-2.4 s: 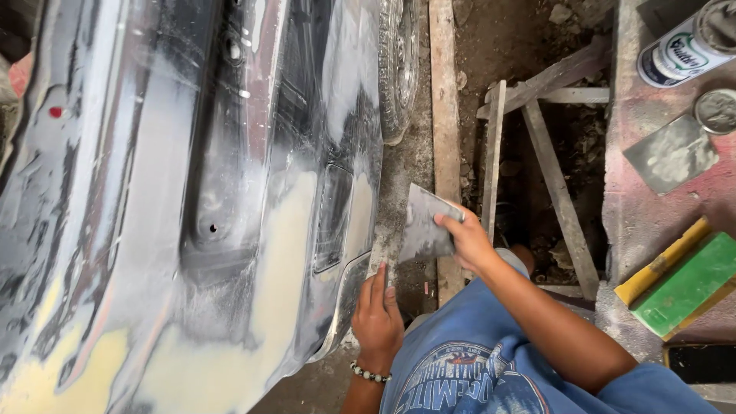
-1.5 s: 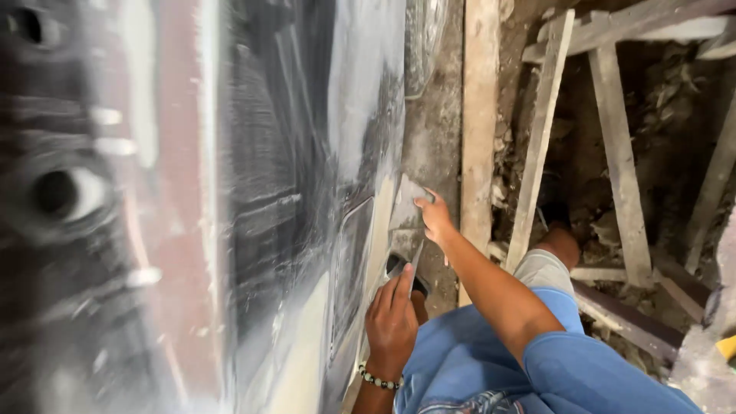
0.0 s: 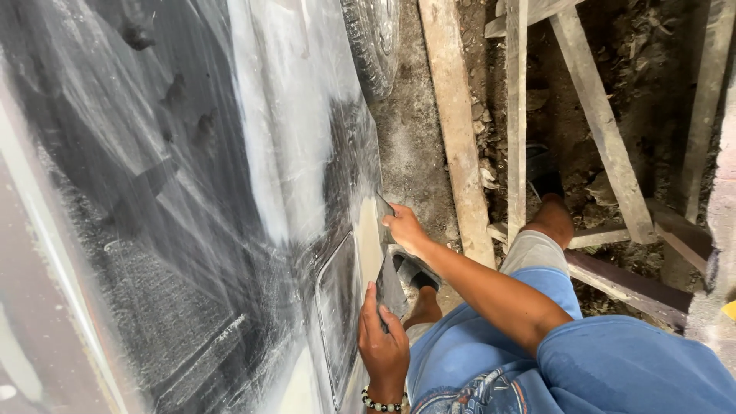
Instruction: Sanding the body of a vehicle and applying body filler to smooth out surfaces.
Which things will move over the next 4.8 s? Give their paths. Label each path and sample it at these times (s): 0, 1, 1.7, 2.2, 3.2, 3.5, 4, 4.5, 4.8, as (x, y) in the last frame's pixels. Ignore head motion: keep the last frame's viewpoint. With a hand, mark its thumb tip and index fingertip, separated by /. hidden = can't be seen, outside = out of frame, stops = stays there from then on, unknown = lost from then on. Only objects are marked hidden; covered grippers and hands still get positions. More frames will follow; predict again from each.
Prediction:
metal putty scraper: (385, 214) (361, 263) (392, 217) (376, 210) (366, 217) (359, 231) (385, 201) (368, 209) (356, 226)
metal putty scraper: (389, 290) (380, 341) (372, 335) (364, 308) stops
left hand: (384, 308)/(369, 285) (370, 362)/(348, 341) (361, 357)/(338, 332) (355, 329)/(339, 306) stops
right hand: (382, 220)/(375, 212) (362, 269)/(352, 240) (397, 220)/(387, 208) (379, 213)/(373, 203) (367, 220)/(362, 200) (363, 242)/(350, 213) (389, 206)/(384, 191) (367, 216)/(361, 197) (362, 238)/(350, 210)

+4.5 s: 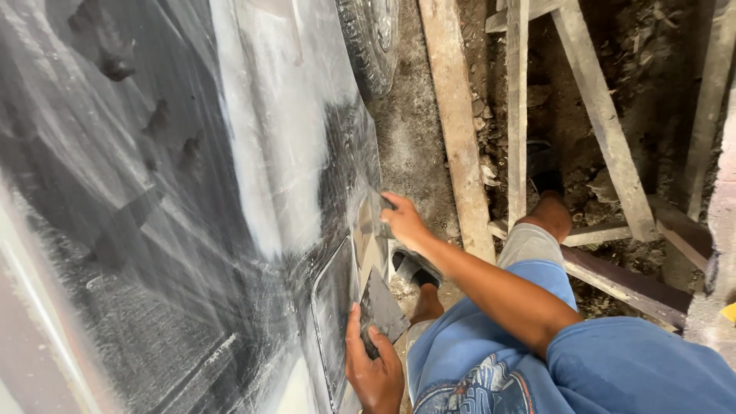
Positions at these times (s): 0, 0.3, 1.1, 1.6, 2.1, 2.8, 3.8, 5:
metal putty scraper: (381, 210) (369, 227) (387, 213) (370, 230) (371, 254) (399, 222) (367, 257) (393, 212)
metal putty scraper: (381, 308) (380, 309) (383, 312) (384, 313) (386, 325) (386, 329) (373, 327) (388, 319)
left hand: (371, 329)/(353, 307) (371, 329)/(354, 306) (374, 332)/(356, 310) (376, 332)/(357, 310) (376, 345)/(356, 325) (376, 347)/(357, 326) (365, 347)/(345, 328) (375, 338)/(356, 320)
right hand: (380, 217)/(374, 199) (376, 239)/(362, 212) (389, 219)/(381, 207) (375, 239)/(368, 219) (381, 266)/(370, 244) (403, 226)/(396, 214) (369, 275)/(362, 254) (396, 220)/(392, 202)

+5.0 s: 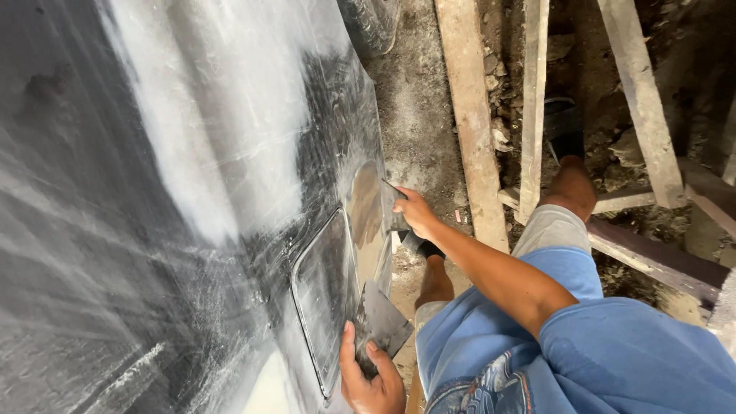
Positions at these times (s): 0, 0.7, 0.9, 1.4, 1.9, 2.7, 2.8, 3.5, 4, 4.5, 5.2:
metal putty scraper: (392, 200) (362, 260) (360, 266) (399, 233) (373, 245) (409, 230) (412, 222) (390, 233) (385, 260) (450, 273) (544, 356)
metal putty scraper: (381, 324) (372, 339) (372, 342) (374, 351) (368, 353) (371, 357) (373, 354) (381, 345) (384, 364) (385, 397) (482, 369)
left hand: (366, 345)/(346, 326) (365, 360)/(346, 340) (364, 365)/(344, 344) (365, 371)/(344, 352) (363, 375)/(340, 356) (364, 379)/(343, 360) (365, 376)/(344, 356) (372, 366)/(354, 347) (377, 387)/(356, 367) outside/(335, 386) (437, 370)/(386, 341)
right hand: (395, 208)/(391, 188) (372, 276)/(356, 252) (370, 278)/(355, 254) (404, 240)/(398, 214) (373, 257)/(366, 239) (414, 234)/(409, 212) (415, 225)/(413, 205) (389, 235)/(385, 216) (386, 270)/(379, 246) (468, 281)/(450, 242) (570, 374)/(545, 326)

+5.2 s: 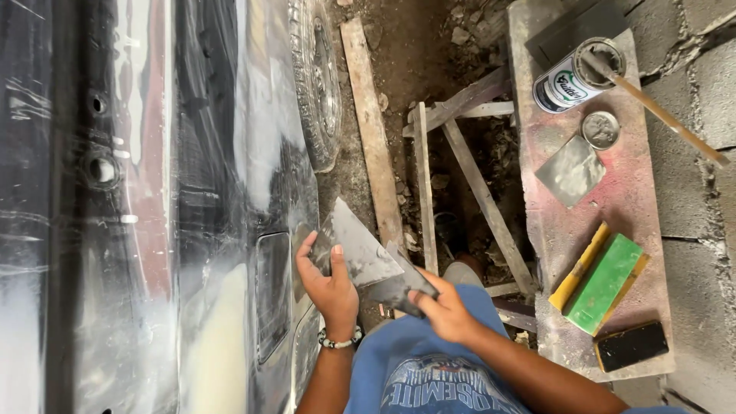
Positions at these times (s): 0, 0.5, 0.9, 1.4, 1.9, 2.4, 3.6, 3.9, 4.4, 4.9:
metal putty scraper: (403, 287) (415, 230) (421, 271) (368, 269) (343, 280) (336, 286) (311, 306) (306, 310) (331, 289) (324, 284)
metal putty scraper: (357, 250) (397, 278) (351, 256) (341, 279) (309, 341) (304, 346) (302, 349) (301, 352) (292, 352) (294, 350)
left hand: (336, 247)/(315, 236) (386, 265)/(385, 244) (339, 270)/(317, 259) (343, 289)/(330, 278) (309, 360)/(299, 350) (302, 361)/(291, 354) (301, 365)/(287, 360) (300, 370)/(284, 366) (291, 367)/(274, 362) (293, 366)/(276, 361)
right hand: (414, 294)/(404, 272) (416, 212)/(410, 204) (429, 257)/(418, 246) (373, 263)/(366, 256) (343, 270)/(344, 263) (336, 282)/(337, 274) (313, 314)/(304, 292) (308, 318)/(298, 294) (333, 288)/(330, 269) (327, 285)/(325, 269)

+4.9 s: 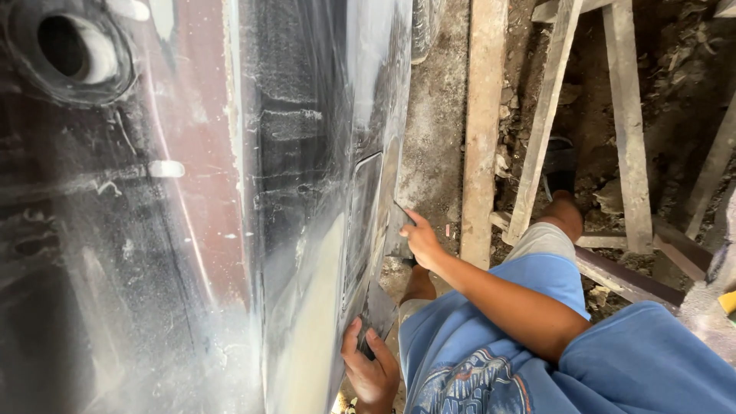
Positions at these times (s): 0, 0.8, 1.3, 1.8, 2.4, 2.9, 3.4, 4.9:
metal putty scraper: (398, 229) (400, 260) (393, 254) (437, 249) (510, 271) (425, 211) (421, 198) (412, 198)
metal putty scraper: (376, 315) (379, 323) (384, 321) (404, 313) (455, 292) (405, 297) (404, 293) (407, 302)
left hand: (371, 333)/(354, 323) (373, 340)/(355, 330) (378, 340)/(358, 332) (387, 328)/(366, 315) (423, 296)/(403, 274) (388, 318)/(366, 311) (387, 308)/(366, 304) (390, 319)/(368, 317)
right hand: (402, 231)/(401, 211) (404, 271)/(393, 245) (397, 261)/(389, 236) (453, 257)/(434, 228) (529, 286)/(513, 256) (429, 208)/(429, 195) (424, 198)/(428, 190) (409, 211)/(404, 210)

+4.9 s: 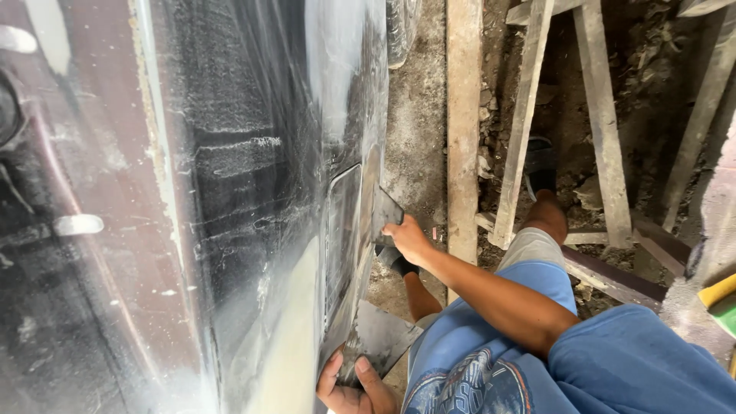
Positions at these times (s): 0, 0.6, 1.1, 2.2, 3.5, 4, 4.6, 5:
metal putty scraper: (386, 214) (385, 237) (485, 243) (483, 310) (377, 214) (382, 229) (383, 207) (370, 201)
metal putty scraper: (376, 339) (386, 341) (399, 336) (423, 301) (364, 338) (358, 338) (360, 346) (370, 325)
left hand: (358, 359)/(335, 358) (366, 363)/(341, 362) (376, 353)/(346, 334) (389, 317)/(360, 288) (344, 357)/(322, 354) (339, 356)/(315, 350) (338, 362)/(317, 358) (348, 339)/(324, 327)
right hand: (383, 228)/(379, 227) (385, 257)/(386, 258) (489, 271)/(478, 240) (487, 318)/(477, 320) (372, 223)/(369, 221) (382, 238)/(384, 239) (380, 210)/(380, 206) (377, 216)/(375, 217)

